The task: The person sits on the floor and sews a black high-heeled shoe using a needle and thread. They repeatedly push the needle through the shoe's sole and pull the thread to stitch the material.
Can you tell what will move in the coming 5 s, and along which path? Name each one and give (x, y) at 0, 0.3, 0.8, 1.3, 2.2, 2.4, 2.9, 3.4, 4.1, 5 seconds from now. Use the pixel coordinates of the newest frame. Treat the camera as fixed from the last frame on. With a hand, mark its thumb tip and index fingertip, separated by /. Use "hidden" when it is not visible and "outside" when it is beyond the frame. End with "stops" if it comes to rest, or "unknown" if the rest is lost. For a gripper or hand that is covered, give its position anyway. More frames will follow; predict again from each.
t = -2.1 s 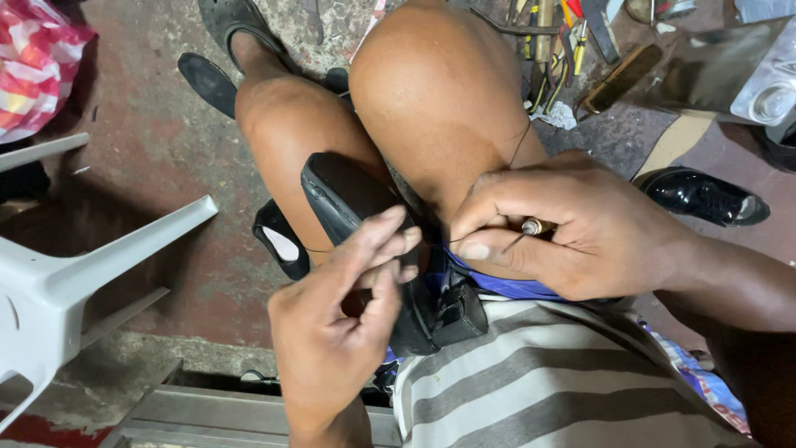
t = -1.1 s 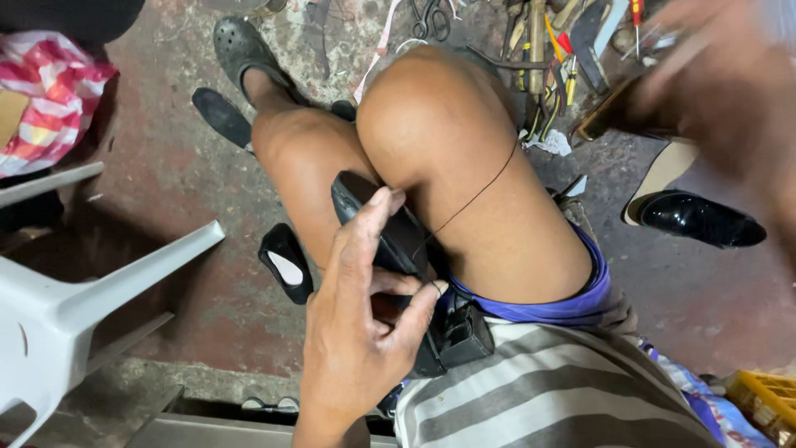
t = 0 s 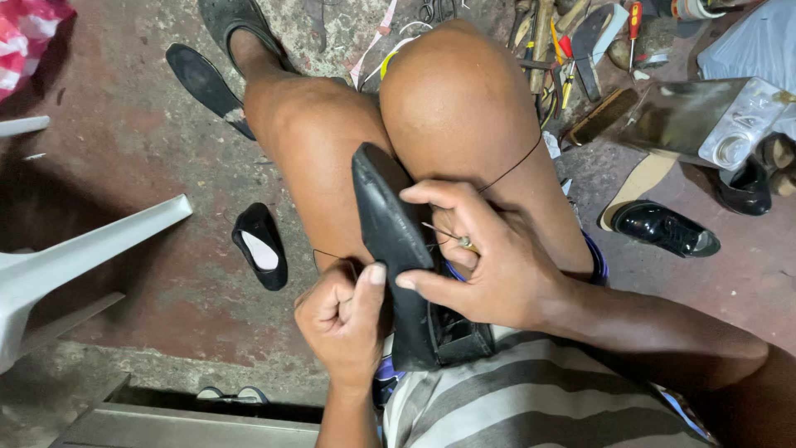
black high-heeled shoe: (400, 255) (402, 246) (412, 257) (414, 249) (417, 241) (416, 245) (395, 292) (397, 398) (403, 380) (413, 297)
stitching awl with brass handle: (463, 241) (462, 237) (515, 247) (442, 215) (471, 198) (484, 171) (596, 222) (589, 281) (480, 447) (439, 282)
black thread: (510, 171) (367, 273) (485, 191) (508, 166) (510, 158) (517, 143) (486, 219) (509, 207) (322, 268) (322, 268)
left hand: (373, 274)/(350, 319) (278, 281)/(271, 317) (386, 265)/(373, 248) (379, 253)/(376, 294) (409, 246)/(390, 267) (406, 243)/(391, 255) (381, 326)/(379, 282) (346, 422)/(368, 343) (383, 410)/(393, 356) (441, 349)/(421, 293)
right hand: (413, 281)/(418, 189) (410, 267)/(415, 183) (473, 302)/(475, 164) (438, 276)/(455, 212) (439, 210)/(457, 219) (444, 178)/(459, 196) (628, 203)/(551, 199) (598, 292)/(581, 267) (447, 437)/(409, 426) (484, 292)/(447, 273)

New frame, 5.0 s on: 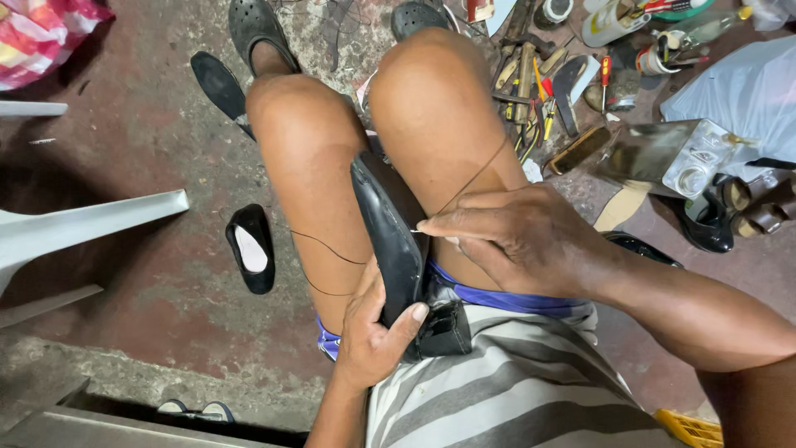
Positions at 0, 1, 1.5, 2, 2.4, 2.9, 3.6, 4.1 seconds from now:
black high-heeled shoe: (400, 255) (385, 220) (385, 219) (387, 220) (386, 220) (397, 229) (402, 237) (395, 235)
stitching awl with brass handle: (425, 231) (397, 196) (404, 202) (398, 199) (394, 200) (423, 205) (469, 199) (434, 203)
black thread: (473, 178) (473, 178) (473, 178) (473, 178) (473, 178) (473, 178) (347, 244) (517, 139)
left hand: (423, 305)/(408, 252) (401, 276)/(394, 230) (401, 269)/(393, 224) (399, 270)/(391, 225) (401, 269)/(395, 226) (374, 290)/(365, 262) (369, 258)/(358, 250) (353, 228)/(373, 229)
right hand: (465, 242)/(433, 223) (399, 204)/(388, 210) (421, 205)/(415, 202) (409, 202)/(400, 197) (407, 203)/(420, 194) (431, 211)/(423, 206) (454, 211)/(443, 202) (448, 207)/(430, 202)

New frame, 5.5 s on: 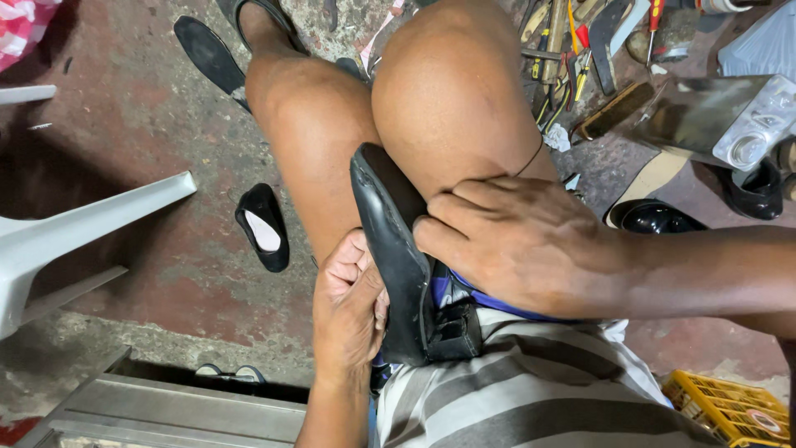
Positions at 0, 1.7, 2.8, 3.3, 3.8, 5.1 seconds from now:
black high-heeled shoe: (400, 259) (417, 255) (416, 239) (406, 261) (385, 254) (394, 247)
stitching awl with brass handle: (417, 231) (486, 265) hidden (491, 238) (441, 236) (416, 222)
black thread: (532, 158) (539, 171) (487, 188) (530, 157) (508, 165) (520, 155)
left hand: (383, 256)/(390, 256) (391, 262)/(373, 243) (455, 274)/(374, 174) (381, 276)/(339, 232) (326, 272)/(316, 315) (349, 273)/(336, 287)
right hand: (465, 263)/(452, 244) (490, 262)/(474, 238) unknown

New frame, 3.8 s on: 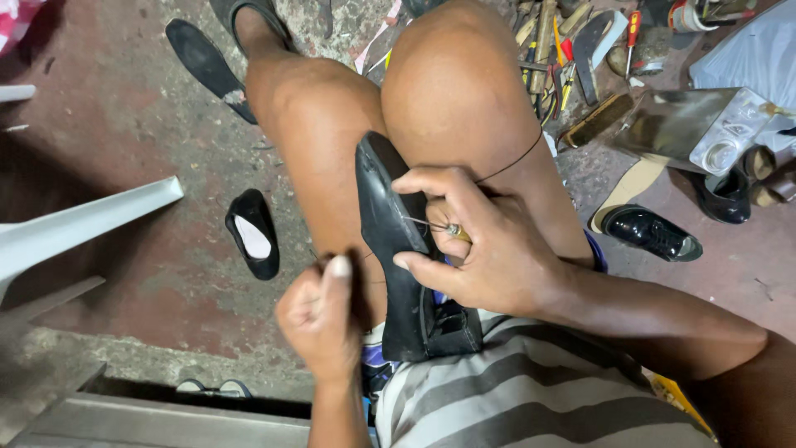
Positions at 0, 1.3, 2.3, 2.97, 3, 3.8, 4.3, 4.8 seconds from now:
black high-heeled shoe: (398, 249) (407, 241) (396, 228) (411, 244) (407, 246) (399, 296) (402, 270) (403, 253)
stitching awl with brass handle: (454, 230) (430, 216) (461, 189) (470, 168) (471, 168) (394, 291) (417, 250) (421, 223)
black thread: (510, 164) (518, 163) (522, 156) (510, 137) (511, 134) (328, 227) stops
left hand: (332, 270)/(322, 315) (362, 268)/(348, 283) (399, 241)/(363, 265) (438, 283)/(415, 241) (433, 287)/(413, 245) (378, 337)/(390, 294) (404, 311)/(408, 271) (413, 298)/(403, 246)
right hand: (409, 264)/(411, 181) (426, 270)/(445, 208) (418, 200)/(441, 211) (462, 166)/(456, 195) (470, 167)/(459, 191) (457, 306)/(410, 285) (466, 273)/(435, 246) (473, 232)/(437, 214)

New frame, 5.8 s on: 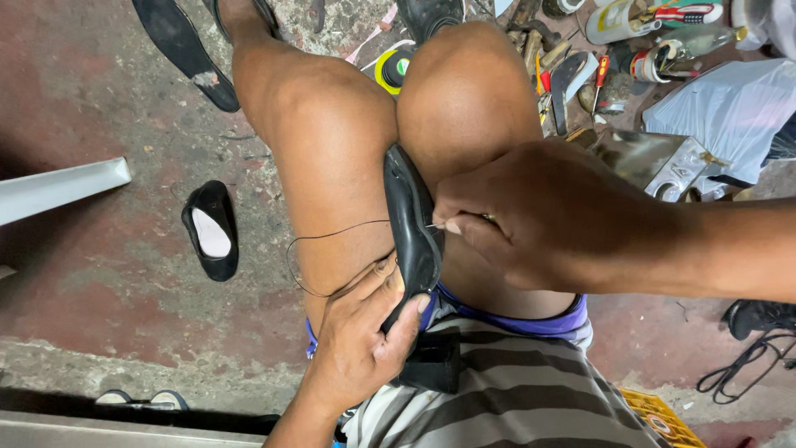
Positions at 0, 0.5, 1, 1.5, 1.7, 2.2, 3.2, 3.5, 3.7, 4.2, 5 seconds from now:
black high-heeled shoe: (417, 255) (412, 260) (410, 263) (415, 274) (419, 279) (442, 274) (437, 273) (437, 269) (438, 268) (443, 270) (421, 267)
stitching awl with brass handle: (440, 227) (440, 232) (440, 239) (440, 245) (462, 242) (524, 237) (506, 247) (488, 243) (484, 243) (472, 243) (551, 197)
black thread: (326, 234) (326, 234) (326, 234) (326, 234) (348, 230) (373, 261) (331, 268) (334, 267) (334, 267) (344, 266) (477, 221)
left hand: (422, 303)/(416, 256) (421, 301)/(414, 255) (421, 301)/(411, 257) (417, 325)/(408, 264) (336, 331)/(350, 311) (356, 298)/(329, 264) (421, 254)/(434, 252) (424, 253)/(434, 243) (432, 258)/(437, 238) (437, 263)/(441, 244) (388, 269)/(402, 253)
right hand: (470, 232)/(465, 228) (464, 237)/(464, 227) (461, 239)/(460, 231) (463, 258)/(460, 246) (480, 250)/(461, 243) (507, 246)/(495, 238) (531, 253)/(504, 243) (543, 252)/(501, 238) (541, 256)/(500, 238) (510, 269)/(500, 247) (540, 215)/(584, 191)

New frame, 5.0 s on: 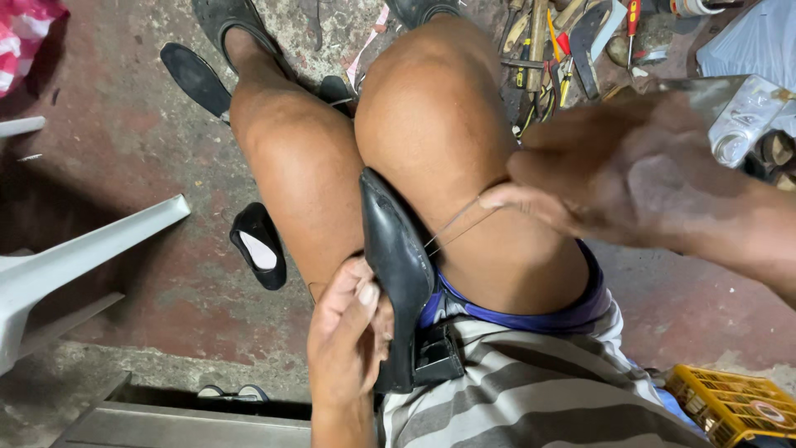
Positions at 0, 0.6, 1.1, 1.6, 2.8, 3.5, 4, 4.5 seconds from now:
black high-heeled shoe: (400, 276) (443, 297) (417, 286) (421, 306) (402, 293) (383, 287) (369, 276) (373, 281)
stitching awl with brass handle: (510, 197) (468, 235) (463, 281) (536, 253) (459, 251) (456, 261) (422, 251) (442, 253)
black thread: (454, 224) (460, 235) (426, 263) (462, 275) (460, 193) (349, 292) (348, 278) (326, 269)
left hand: (366, 283)/(381, 265) (457, 247)/(442, 232) (396, 265)/(386, 259) (412, 284)/(417, 234) (442, 287)/(358, 169) (324, 311)/(335, 316) (321, 297)/(305, 324) (307, 287)/(269, 266)
right hand: (500, 217)/(546, 186) (482, 254)/(525, 226) (459, 283)/(447, 249) (488, 284)/(491, 271) (505, 246)/(487, 204) (413, 306)/(403, 224) (379, 275)/(372, 197) (409, 294)/(406, 181)

